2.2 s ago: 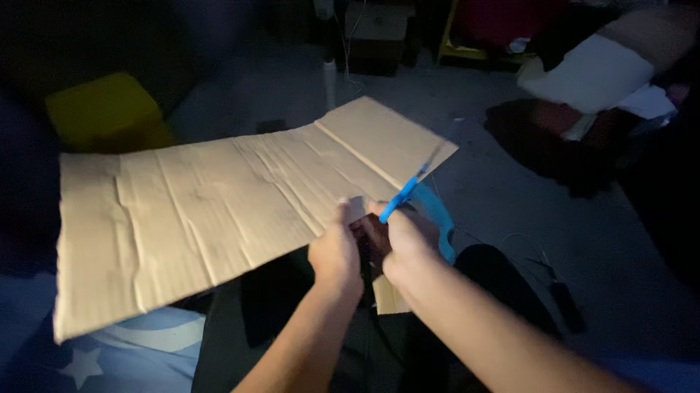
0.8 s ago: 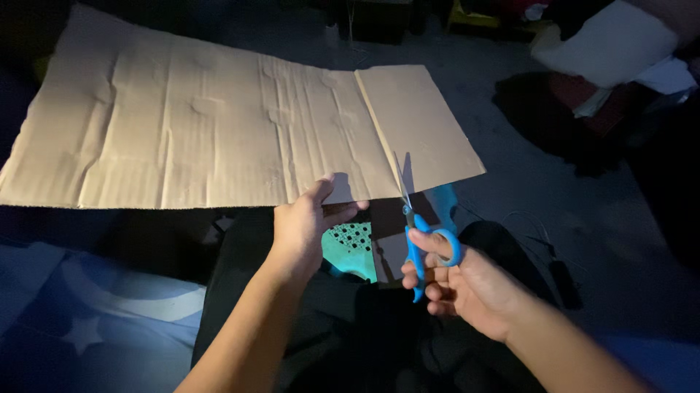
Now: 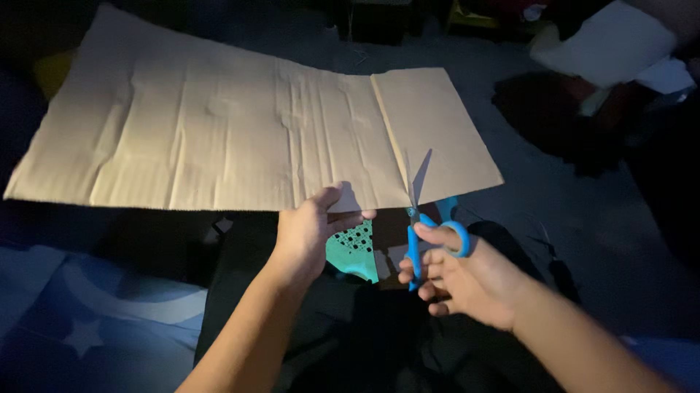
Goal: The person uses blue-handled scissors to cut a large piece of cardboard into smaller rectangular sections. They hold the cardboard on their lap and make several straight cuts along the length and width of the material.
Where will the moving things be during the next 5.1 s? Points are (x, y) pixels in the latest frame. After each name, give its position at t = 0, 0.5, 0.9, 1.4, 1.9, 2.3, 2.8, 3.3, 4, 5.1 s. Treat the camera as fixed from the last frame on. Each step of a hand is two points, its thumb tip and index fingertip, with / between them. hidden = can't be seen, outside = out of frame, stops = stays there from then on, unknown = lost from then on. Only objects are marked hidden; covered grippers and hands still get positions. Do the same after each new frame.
large brown cardboard sheet: (252, 133) (247, 149) (243, 139) (238, 137) (242, 138) (252, 156) (238, 145) (241, 136) (234, 133) (245, 129)
blue-handled scissors: (418, 223) (411, 206) (406, 211) (403, 218) (408, 215) (400, 227) (407, 217) (409, 219) (402, 201) (405, 214)
left hand: (332, 185)/(346, 189) (324, 181)/(335, 185) (321, 180)/(335, 186) (323, 188)/(338, 192) (325, 188)/(338, 194) (307, 180)/(322, 180) (310, 181)/(320, 188) (324, 180)/(337, 186) (314, 179)/(328, 184) (324, 183)/(336, 187)
right hand: (422, 225)/(409, 270) (407, 221)/(417, 250) (401, 235)/(405, 251) (399, 229)/(404, 245) (404, 217)/(399, 247) (399, 233)/(381, 264) (405, 224)/(390, 253) (413, 217)/(394, 257) (394, 210)/(395, 239) (401, 216)/(393, 249)

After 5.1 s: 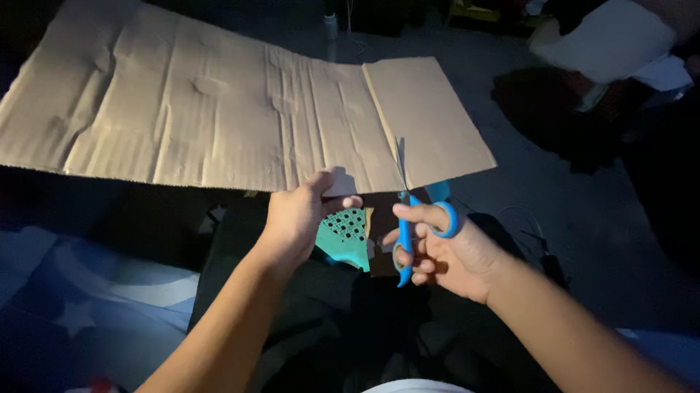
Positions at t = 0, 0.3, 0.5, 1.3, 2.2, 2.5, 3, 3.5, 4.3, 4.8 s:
large brown cardboard sheet: (246, 115) (259, 138) (254, 139) (261, 137) (252, 116) (261, 114) (266, 110) (282, 98) (247, 77) (295, 123)
blue-handled scissors: (408, 205) (410, 211) (412, 212) (415, 222) (417, 195) (412, 188) (409, 199) (416, 210) (416, 247) (428, 237)
left hand: (326, 173)/(338, 177) (336, 191)/(348, 194) (331, 194)/(345, 196) (329, 192)/(337, 191) (329, 179)/(338, 186) (332, 163)/(346, 171) (369, 167)/(377, 173) (387, 177)/(394, 186) (341, 163)/(347, 161) (376, 200)/(378, 197)
right hand: (404, 208)/(394, 241) (409, 193)/(391, 247) (411, 199)/(400, 249) (393, 239)/(399, 260) (395, 200)/(400, 231) (388, 201)/(394, 224) (385, 226)/(394, 239) (392, 238)/(394, 242) (416, 250)/(382, 297) (439, 221)/(405, 281)

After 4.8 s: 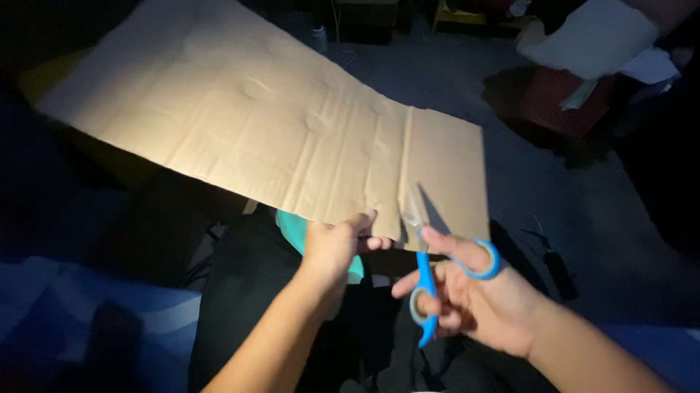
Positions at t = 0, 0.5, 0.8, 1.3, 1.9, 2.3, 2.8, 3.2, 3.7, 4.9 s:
large brown cardboard sheet: (284, 136) (259, 138) (264, 152) (273, 161) (289, 156) (253, 146) (274, 154) (272, 161) (270, 167) (264, 158)
blue-handled scissors: (424, 249) (403, 234) (400, 225) (398, 213) (408, 223) (441, 234) (415, 227) (410, 221) (403, 214) (415, 204)
left hand: (370, 211)/(372, 208) (372, 218)/(370, 221) (367, 216)/(367, 219) (347, 202)/(356, 209) (341, 203)/(337, 200) (313, 186)/(313, 184) (343, 204)/(343, 199) (345, 210)/(343, 198) (341, 210)/(338, 200) (357, 214)/(358, 209)
right hand: (434, 232)/(403, 295) (396, 217)/(390, 257) (387, 223)/(379, 252) (387, 221)/(381, 246) (397, 233)/(388, 266) (435, 240)/(423, 280) (416, 197)/(398, 254) (408, 194)/(395, 252) (386, 216)/(393, 248) (412, 183)/(404, 228)

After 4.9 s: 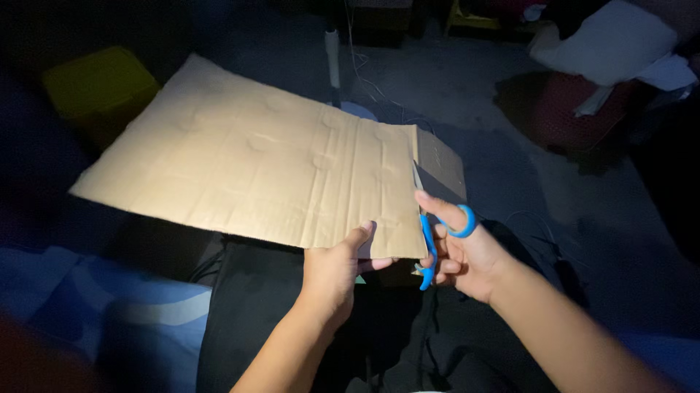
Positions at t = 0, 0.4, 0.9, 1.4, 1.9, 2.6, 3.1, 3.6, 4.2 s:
large brown cardboard sheet: (279, 169) (274, 169) (272, 168) (264, 168) (261, 169) (264, 171) (265, 169) (266, 170) (254, 170)
blue-handled scissors: (425, 214) (426, 212) (426, 205) (425, 198) (417, 187) (419, 191) (421, 181) (419, 177) (418, 166)
left hand: (369, 224)/(369, 218) (369, 220)/(368, 213) (369, 217)/(370, 215) (366, 222)/(366, 214) (356, 213)/(357, 207) (360, 222)/(361, 213) (364, 218)/(365, 212) (366, 218)/(367, 210) (361, 220)/(362, 211)
right hand: (423, 193)/(415, 238) (421, 192)/(415, 226) (416, 200)/(413, 228) (433, 172)/(410, 212) (403, 187)/(394, 199) (403, 171)/(384, 196) (414, 160)/(394, 185) (404, 178)/(393, 189) (405, 153)/(390, 193)

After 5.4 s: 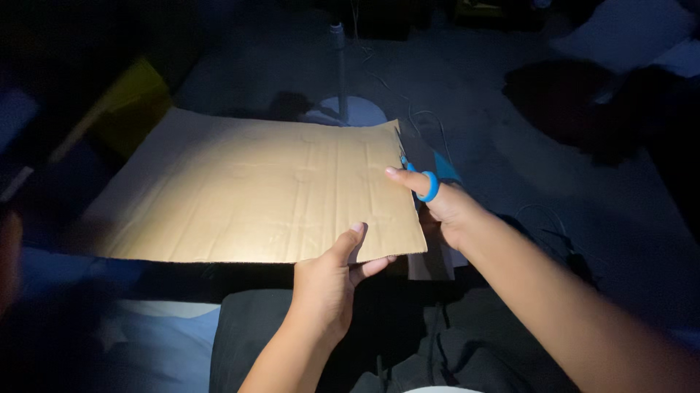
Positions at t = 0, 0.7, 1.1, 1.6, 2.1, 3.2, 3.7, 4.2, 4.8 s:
blue-handled scissors: (409, 168) (420, 158) (414, 157) (402, 170) (407, 170) (409, 165) (408, 164) (416, 155) (406, 165)
right hand: (391, 171)/(389, 183) (411, 131)/(397, 192) (406, 131)/(385, 194) (389, 154)/(393, 186) (393, 165)/(388, 190) (391, 169)/(391, 184) (392, 161)/(392, 189) (408, 131)/(397, 190) (390, 157)/(398, 187)

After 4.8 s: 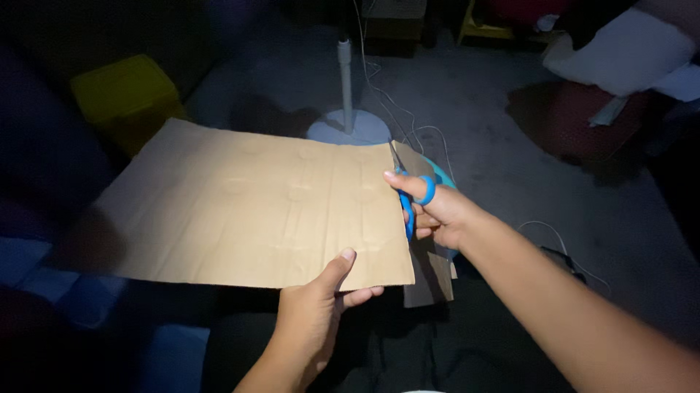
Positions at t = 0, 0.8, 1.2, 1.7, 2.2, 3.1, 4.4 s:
large brown cardboard sheet: (254, 207) (249, 212) (259, 222) (234, 228) (252, 214) (275, 218) (268, 213)
blue-handled scissors: (402, 181) (414, 187) (404, 187) (397, 191) (405, 187) (407, 201) (407, 178)
left hand: (348, 247)/(347, 243) (351, 256)/(354, 253) (350, 261)/(346, 251) (348, 270)/(332, 256) (335, 252)/(312, 233) (333, 249)/(329, 279) (338, 247)/(335, 278)
right hand: (387, 173)/(394, 203) (400, 158)/(381, 213) (397, 170)/(373, 208) (390, 187)/(388, 213) (403, 178)/(396, 204) (406, 185)/(402, 215) (389, 158)/(380, 200)

